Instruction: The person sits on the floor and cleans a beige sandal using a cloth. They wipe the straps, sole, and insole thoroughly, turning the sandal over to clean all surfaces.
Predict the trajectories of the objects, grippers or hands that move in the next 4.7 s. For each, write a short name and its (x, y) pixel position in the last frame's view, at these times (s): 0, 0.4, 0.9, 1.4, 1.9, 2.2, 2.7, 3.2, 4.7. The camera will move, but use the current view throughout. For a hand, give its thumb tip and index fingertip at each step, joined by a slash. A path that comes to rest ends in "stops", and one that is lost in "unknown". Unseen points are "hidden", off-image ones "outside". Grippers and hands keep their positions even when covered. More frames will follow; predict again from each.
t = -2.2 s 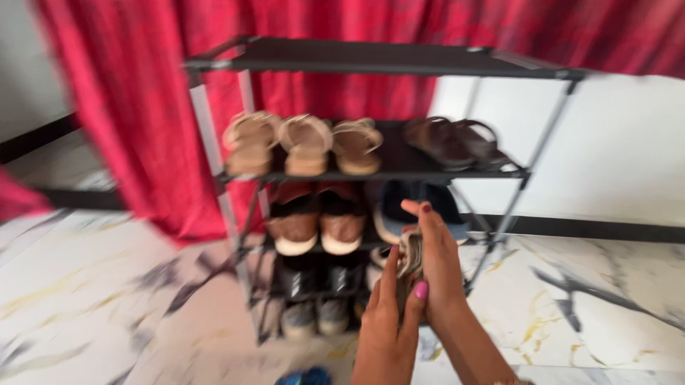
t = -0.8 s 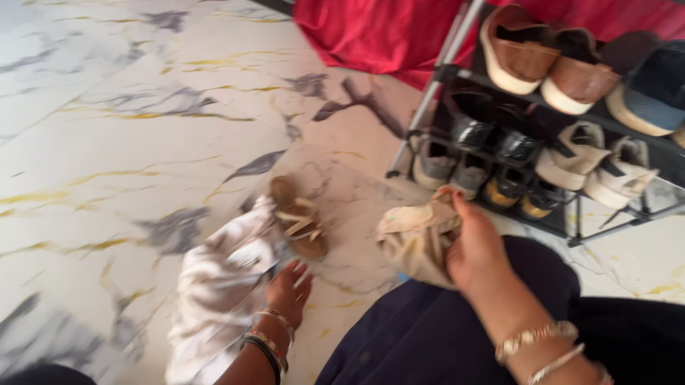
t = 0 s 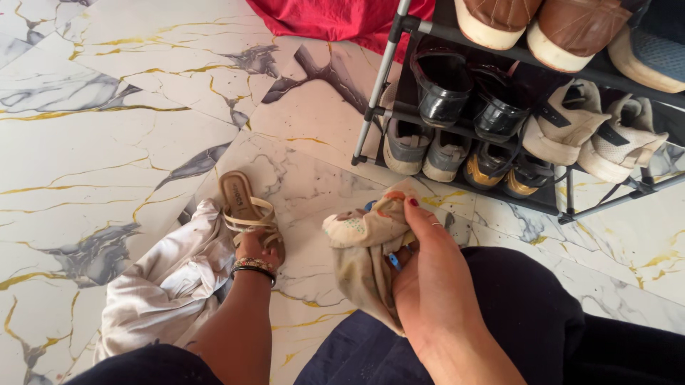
beige strappy sandal: (248, 214) (247, 215) (340, 212) (401, 188) (400, 163) (393, 172) (407, 161) (424, 168) (447, 195)
beige floral cloth: (366, 257) (376, 259) (405, 304) (422, 316) (463, 300) (523, 269) (494, 272) (471, 292) (611, 265)
left hand: (258, 231)/(257, 230) (244, 228)/(244, 228) (314, 222)/(318, 209) (312, 169)/(271, 146) (352, 167)/(410, 156) (337, 172)/(409, 148) (364, 165)/(449, 150) (378, 159)/(457, 149) (397, 167)/(475, 149)
right hand: (419, 207)/(399, 202) (414, 219)/(394, 216) (397, 244)/(415, 199) (442, 238)/(427, 241) (501, 215)/(478, 222) (646, 184)/(608, 186) (517, 221)/(516, 174) (479, 295)/(479, 240) outside

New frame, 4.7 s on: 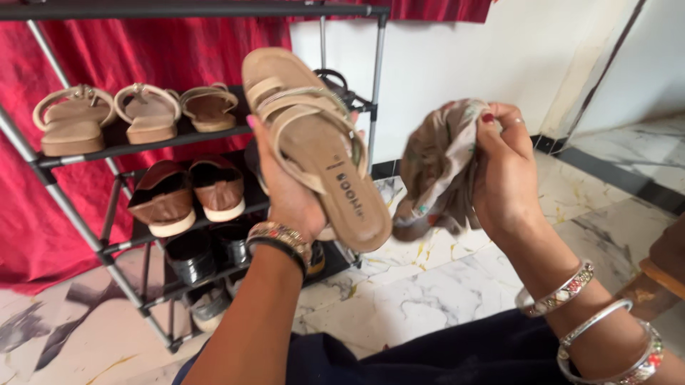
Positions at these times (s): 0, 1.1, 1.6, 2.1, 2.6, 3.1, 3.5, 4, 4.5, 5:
beige strappy sandal: (316, 148) (297, 146) (309, 148) (306, 150) (330, 136) (345, 167) (371, 208) (376, 209) (393, 221) (397, 208)
beige floral cloth: (441, 169) (352, 191) (371, 213) (379, 239) (343, 176) (436, 143) (427, 148) (458, 158) (439, 208) (433, 207)
left hand: (243, 119)/(317, 95) (226, 128)/(306, 104) (235, 121)/(316, 105) (239, 126)/(309, 105) (287, 122)/(341, 118) (303, 124)/(364, 134) (356, 146)/(407, 187) (361, 148)/(411, 189) (379, 160)/(416, 177) (379, 161)/(386, 170)
right hand: (480, 124)/(482, 111) (331, 220)/(367, 189) (341, 200)/(375, 176) (368, 187)/(374, 169) (346, 198)/(340, 167) (448, 119)/(483, 76) (448, 108)/(432, 96) (493, 109)/(490, 108) (423, 128)/(423, 123) (424, 134)/(422, 130)

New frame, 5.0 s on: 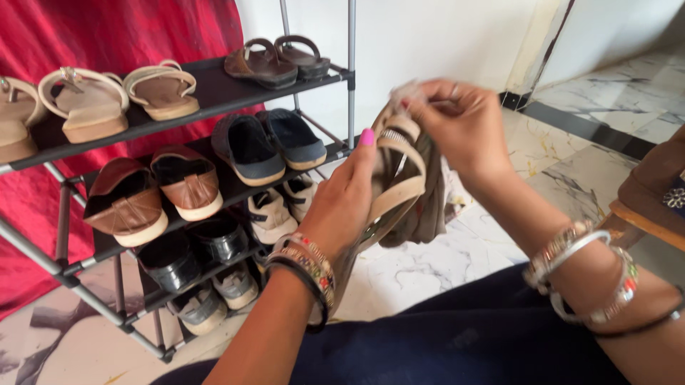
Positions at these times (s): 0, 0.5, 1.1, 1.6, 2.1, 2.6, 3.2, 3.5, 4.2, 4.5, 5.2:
beige strappy sandal: (387, 187) (387, 191) (373, 201) (371, 204) (356, 186) (361, 191) (361, 205) (350, 185) (347, 191) (345, 181) (362, 206)
beige floral cloth: (425, 182) (425, 168) (429, 180) (425, 186) (419, 191) (428, 203) (416, 199) (412, 203) (411, 207) (395, 193) (415, 191)
left hand: (365, 137)/(370, 147) (364, 142)/(364, 151) (347, 127)/(372, 144) (331, 133)/(385, 142) (305, 121)/(377, 147) (325, 127)/(389, 156) (325, 130)/(398, 166) (306, 120)/(386, 148) (303, 123)/(385, 146) (297, 116)/(379, 143) (328, 136)/(392, 173)
right hand: (410, 102)/(406, 98) (416, 97)/(411, 91) (406, 90)/(407, 87) (398, 100)/(397, 99) (386, 113)/(383, 109) (390, 135)/(385, 128) (388, 145)/(383, 143) (393, 130)/(397, 132) (389, 115)/(392, 116) (386, 128)/(391, 133) (403, 115)/(409, 117)

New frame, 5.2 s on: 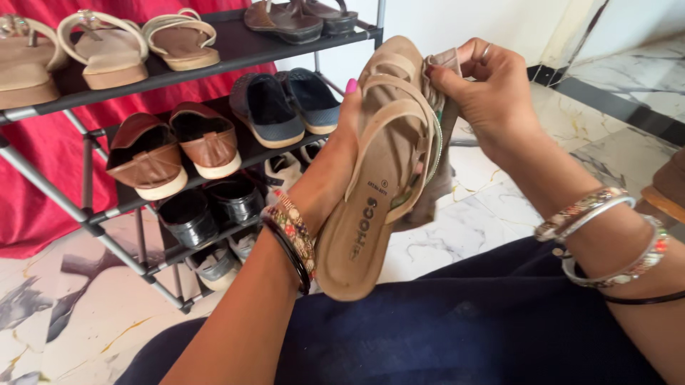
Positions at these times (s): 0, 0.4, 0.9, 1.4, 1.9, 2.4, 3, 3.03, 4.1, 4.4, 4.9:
beige strappy sandal: (383, 166) (375, 175) (375, 170) (376, 155) (300, 111) (315, 110) (301, 112) (302, 113) (321, 118) (335, 113) (373, 128)
beige floral cloth: (439, 155) (445, 164) (447, 166) (442, 125) (388, 184) (318, 91) (349, 215) (343, 231) (343, 221) (394, 172) (446, 203)
left hand: (351, 85)/(417, 132) (351, 87)/(416, 141) (349, 93)/(412, 136) (338, 73)/(416, 112) (219, 63)/(310, 55) (243, 65)/(330, 56) (229, 57)/(307, 72) (235, 64)/(313, 73) (260, 72)/(332, 84) (274, 74)/(349, 71) (320, 70)/(392, 71)
right hand: (432, 70)/(439, 72) (431, 71)/(436, 72) (431, 76)/(436, 80) (460, 29)/(457, 22) (374, 117)/(346, 75) (347, 130)/(299, 99) (313, 142)/(304, 120) (319, 135)/(311, 115) (340, 145)/(337, 117) (344, 105)/(342, 79) (364, 102)/(362, 82)

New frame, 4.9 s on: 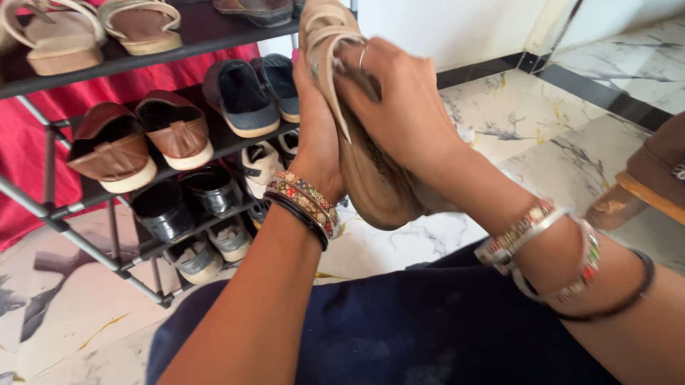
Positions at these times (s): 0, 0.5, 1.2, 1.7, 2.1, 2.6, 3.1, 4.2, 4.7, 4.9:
beige strappy sandal: (351, 115) (359, 111) (309, 92) (274, 83) (272, 88) (246, 85) (271, 67) (254, 64) (262, 73) (248, 66)
beige floral cloth: (423, 190) (423, 189) (346, 110) (354, 204) (333, 199) (387, 185) (352, 205) (316, 217) (304, 222) (313, 208)
left hand: (294, 53)/(369, 56) (300, 51)/(369, 47) (235, 45)/(304, 37) (192, 45)/(273, 34) (196, 63)/(267, 43) (151, 74)/(228, 32) (190, 35)/(280, 15) (170, 51)/(251, 19) (156, 47)/(270, 28) (147, 37)/(250, 15)
right hand: (339, 87)/(337, 67) (350, 71)/(353, 49) (325, 107)/(326, 83) (303, 206)/(305, 116) (303, 184)/(307, 120) (362, 107)/(368, 87) (283, 130)/(284, 71) (292, 184)/(291, 108) (270, 204)/(273, 109) (272, 156)/(284, 75)

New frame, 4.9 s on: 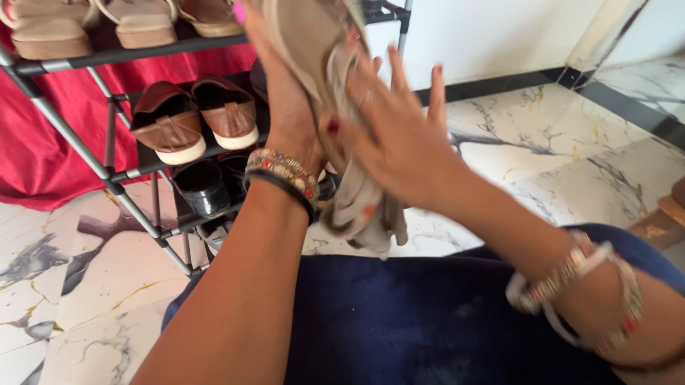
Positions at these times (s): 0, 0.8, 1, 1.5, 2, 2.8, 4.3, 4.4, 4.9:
beige strappy sandal: (316, 53) (316, 69) (319, 71) (308, 53) (281, 45) (288, 60) (267, 71) (275, 75) (276, 46)
beige floral cloth: (362, 192) (399, 170) (426, 131) (381, 181) (380, 181) (400, 173) (454, 53) (454, 21) (373, 149)
left hand: (235, 19)/(322, 6) (213, 6)/(318, 3) (207, 11)/(312, 3) (230, 54)/(298, 2) (197, 50)/outside (251, 108)/(296, 55) (197, 100)/(267, 40) (203, 107)/(267, 46) (215, 62)/(303, 27)
right hand: (332, 138)/(349, 63) (450, 90)/(441, 90) (455, 114)/(435, 107) (398, 134)/(382, 128) (419, 114)/(390, 111) (425, 117)/(406, 113) outside outside (363, 134)/(357, 91)

